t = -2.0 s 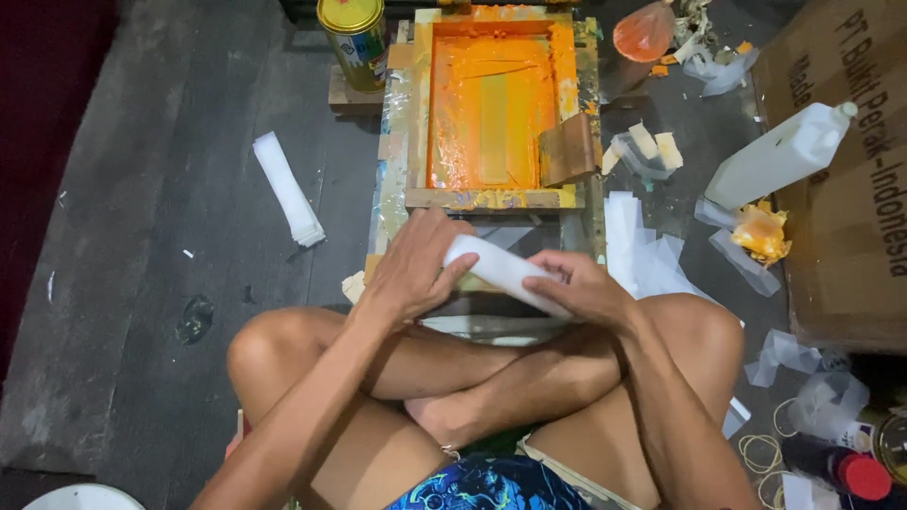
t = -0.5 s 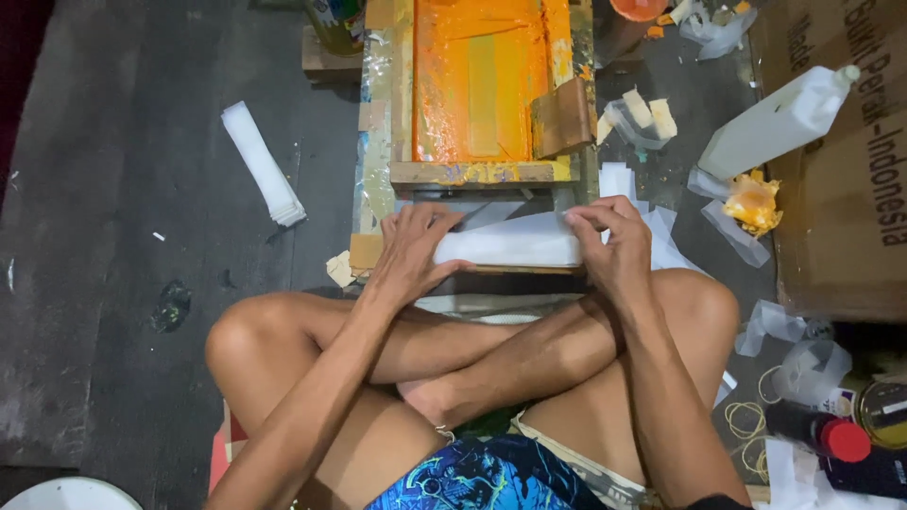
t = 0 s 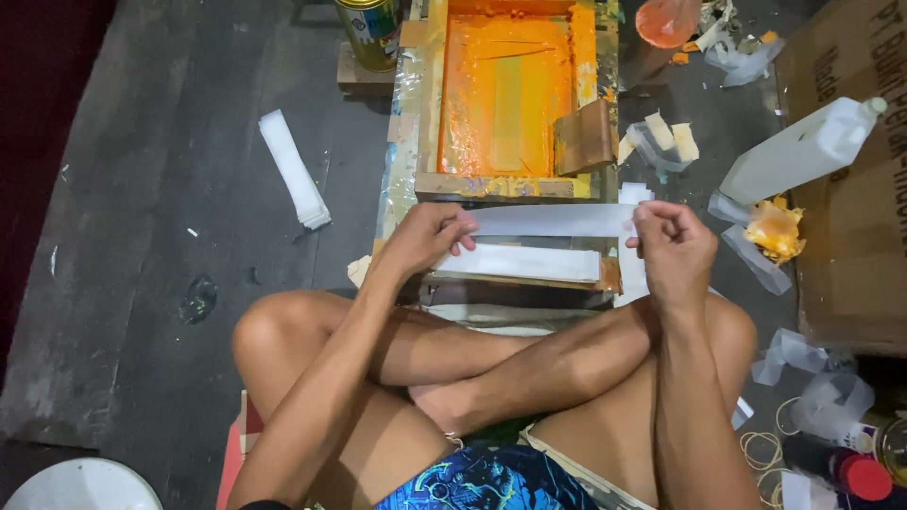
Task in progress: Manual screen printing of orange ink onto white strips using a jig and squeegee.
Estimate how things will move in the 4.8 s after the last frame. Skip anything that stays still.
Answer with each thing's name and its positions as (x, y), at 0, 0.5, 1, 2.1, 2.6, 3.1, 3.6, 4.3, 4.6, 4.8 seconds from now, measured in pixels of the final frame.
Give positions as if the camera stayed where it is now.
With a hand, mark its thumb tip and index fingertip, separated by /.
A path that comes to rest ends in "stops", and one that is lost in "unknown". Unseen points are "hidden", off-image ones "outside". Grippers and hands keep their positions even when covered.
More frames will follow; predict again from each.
wooden screen frame with orange ink: (506, 93) (508, 85) (523, 25) (520, 12) (514, 10) (509, 45) (512, 80) (504, 76) stops
wooden squeegee: (585, 137) (585, 137) (585, 137) (585, 137) (585, 137) (585, 137) (585, 137) (521, 48) (500, 54) (496, 109)
translucent white strip: (550, 220) (539, 228) (503, 165) (505, 140) (501, 138) (501, 159) hidden hidden hidden hidden
left hand: (469, 227)/(473, 237) (430, 184)/(413, 178) (426, 85)/(405, 58) (421, 70)/(400, 38) (416, 67)/(394, 34) (423, 128)/(405, 100) (438, 190)/(423, 169) (443, 117)/(420, 116) stops
right hand: (639, 216)/(642, 206) (625, 230)/(613, 209) (550, 236)/(539, 214) (489, 216)/(503, 178) (490, 222)/(501, 182) (505, 228)/(506, 186) (526, 222)/(526, 188) (524, 65)/(518, 44) (507, 67)/(498, 63) (504, 114)/(502, 125)

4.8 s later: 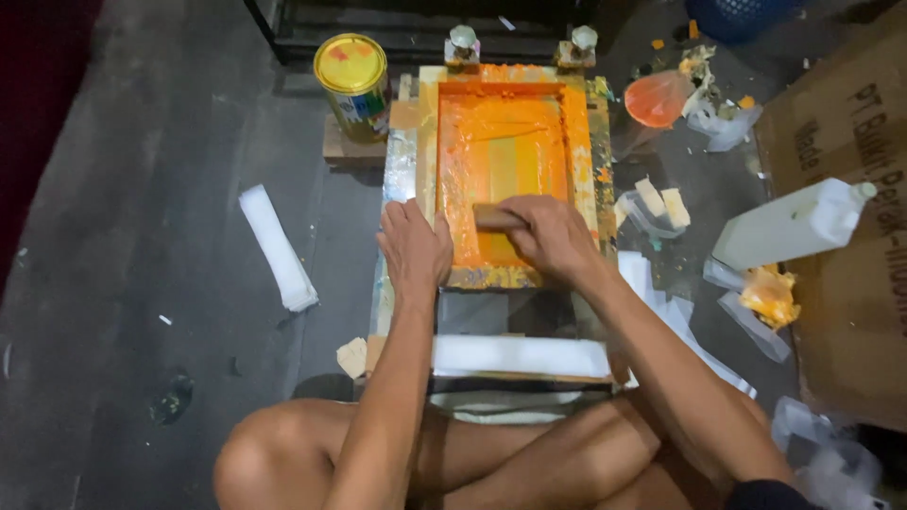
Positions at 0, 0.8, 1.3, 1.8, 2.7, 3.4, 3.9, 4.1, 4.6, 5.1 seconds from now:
wooden screen frame with orange ink: (503, 173) (502, 166) (505, 169) (498, 169) (519, 195) (517, 175) (508, 171) stops
wooden squeegee: (505, 218) (504, 128) (513, 231) (507, 190) (575, 284) (563, 276) (549, 246) (546, 249) (543, 243) (530, 141)
left hand: (442, 215)/(418, 210) (439, 204)/(417, 197) (442, 213)/(419, 206) (437, 211)/(411, 202) (478, 270)/(456, 259) (453, 214)/(426, 210) (448, 219)/(421, 202) (444, 217)/(420, 203) (442, 215)/(413, 200) (440, 199)/(418, 193)
right hand: (512, 220)/(510, 231) (509, 156)/(508, 132) (526, 250)/(520, 226) (519, 212)/(511, 187) (577, 238)/(604, 216) (573, 260)/(591, 231) (565, 243)/(578, 223) (563, 247)/(574, 226) (559, 248)/(567, 227) (528, 187)/(539, 161)

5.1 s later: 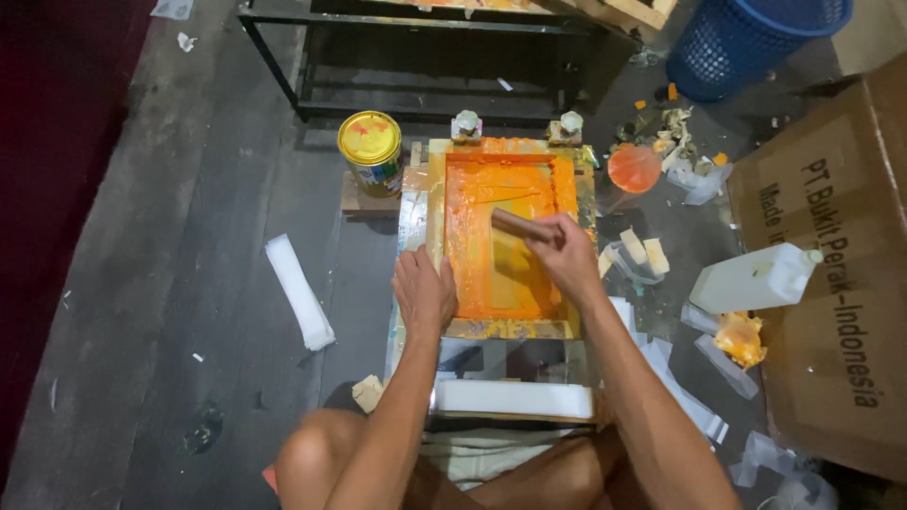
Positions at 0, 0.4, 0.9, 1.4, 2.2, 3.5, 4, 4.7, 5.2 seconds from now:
wooden squeegee: (526, 227) (496, 240) (494, 186) (500, 263) (501, 249) (510, 224) (499, 271) (501, 193) (516, 275)
right hand: (524, 247)/(533, 224) (524, 272)/(523, 253) (511, 234)/(513, 217) (530, 312)/(515, 288) (531, 301)/(511, 274) (515, 245)/(508, 231) (527, 295)/(509, 275) (518, 225)/(508, 206) (516, 284)/(509, 271)

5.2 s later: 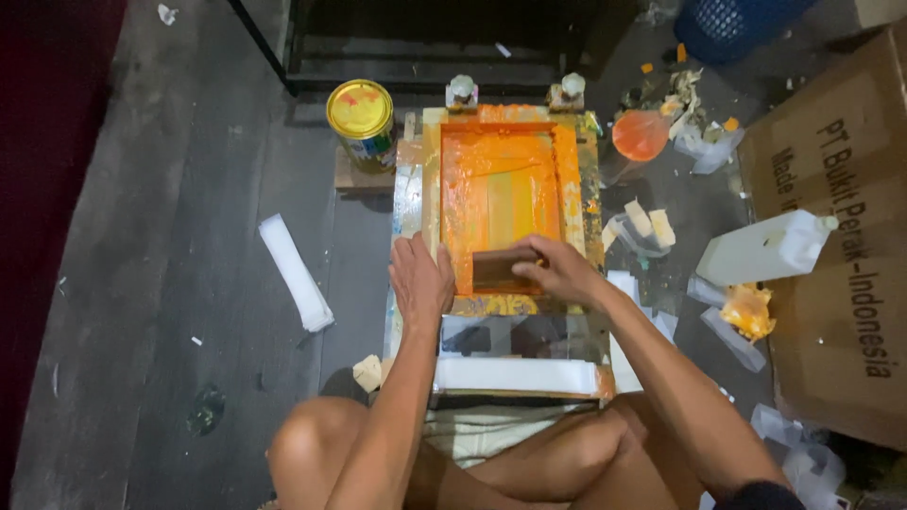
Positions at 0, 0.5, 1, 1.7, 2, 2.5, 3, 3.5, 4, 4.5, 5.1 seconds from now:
wooden screen frame with orange ink: (500, 207) (502, 206) (506, 201) (510, 200) (517, 180) (517, 165) (518, 170) (518, 180) (500, 196) (515, 187) (515, 187)
wooden squeegee: (507, 265) (507, 221) (535, 251) (580, 237) stops
translucent white strip: hidden hidden hidden hidden (512, 298) (512, 298) (508, 299) (527, 354) (541, 322) (340, 320) (289, 269)
left hand: (443, 246)/(424, 238) (445, 243)/(425, 235) (449, 261)/(430, 250) (460, 310)/(428, 270) (465, 284)/(427, 244) (459, 256)/(418, 221) (458, 256)/(419, 223) (464, 286)/(432, 247) (452, 307)/(420, 273) (342, 295)/(354, 299) (293, 298)/(296, 292)
right hand: (517, 269)/(510, 257) (513, 236)/(509, 216) (537, 271)/(545, 253) (574, 331)/(588, 314) (516, 342)/(518, 328) (531, 341)/(527, 326) (516, 341)/(510, 325) (591, 362)/(582, 352) (608, 329)/(598, 310) (382, 351)/(351, 344) (304, 271)/(303, 254)

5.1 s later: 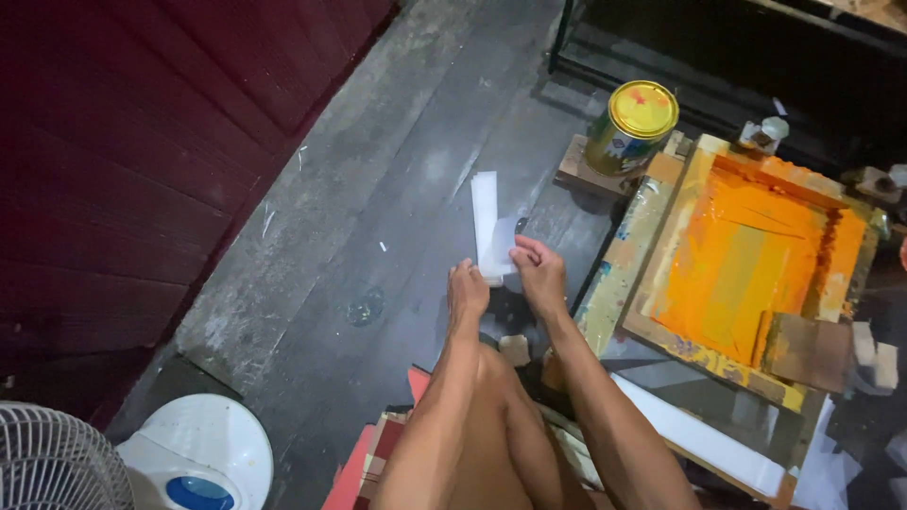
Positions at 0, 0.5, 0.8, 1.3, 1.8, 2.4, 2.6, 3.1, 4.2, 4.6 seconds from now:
wooden screen frame with orange ink: (747, 264) (747, 264) (747, 264) (747, 264) (747, 264) (747, 264) (747, 264) (747, 264) (753, 285) (813, 268)
stack of white strips: (697, 435) (697, 435) (697, 435) (697, 435) (697, 435) (710, 468) (699, 462) (713, 474) (678, 444) (678, 444)
translucent white strip: (499, 244) (489, 224) (486, 223) (488, 220) (504, 236) hidden hidden hidden hidden hidden
translucent white strip: hidden hidden hidden hidden hidden hidden hidden outside outside (838, 464)
left hand: (472, 267)/(472, 262) (474, 270)/(468, 262) (476, 268)/(473, 261) (481, 263)/(473, 262) (503, 268)/(491, 245) (683, 476)/(690, 436) (678, 473)/(686, 440) (683, 473)/(691, 438) (649, 363)/(641, 334) (729, 328)/(703, 290)
right hand: (514, 253)/(516, 237) (503, 259)/(506, 249) (502, 262)/(506, 256) (510, 256)/(507, 261) (639, 363)/(630, 355) (761, 503)/(811, 495) (753, 491)/(771, 498) outside outside (763, 481)/(763, 449)

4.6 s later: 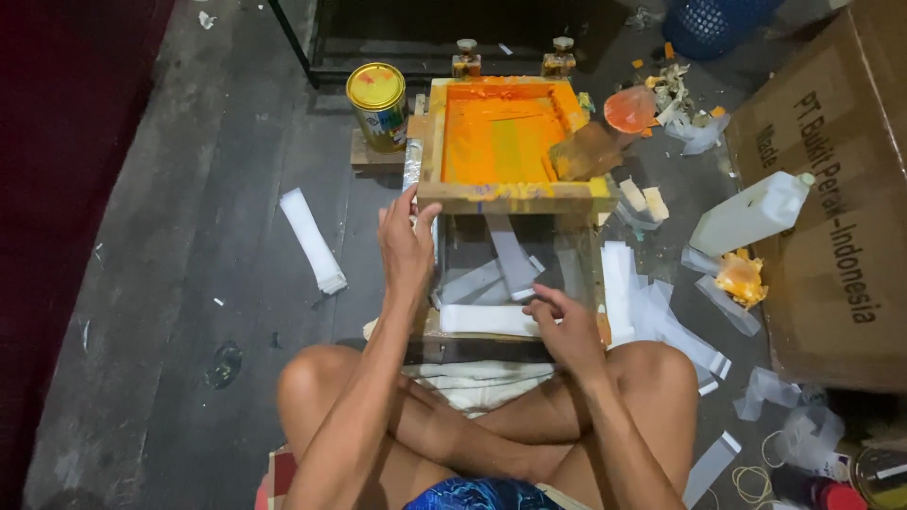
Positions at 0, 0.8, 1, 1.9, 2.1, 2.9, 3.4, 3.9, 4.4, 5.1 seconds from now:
wooden screen frame with orange ink: (507, 142) (509, 124) (510, 124) (509, 131) (507, 130) (504, 177) stops
translucent white strip: (509, 255) (491, 216) (489, 214) (490, 220) (495, 222) hidden hidden hidden hidden hidden
left hand: (441, 205)/(419, 188) (428, 170)/(409, 148) (428, 169)/(408, 147) (428, 178)/(409, 157) (432, 187)/(414, 163) (438, 268)/(427, 252) (451, 290)/(438, 272) (460, 347)/(467, 313) (464, 318)/(460, 313) (462, 317)/(469, 306)
right hand: (536, 309)/(532, 287) (484, 282)/(497, 261) (483, 279)/(496, 256) (492, 288)/(498, 261) (492, 319)/(501, 284) (580, 311)/(580, 285) (570, 313)/(562, 286) (537, 361)/(539, 318) (551, 331)/(548, 316) (566, 327)/(566, 311)

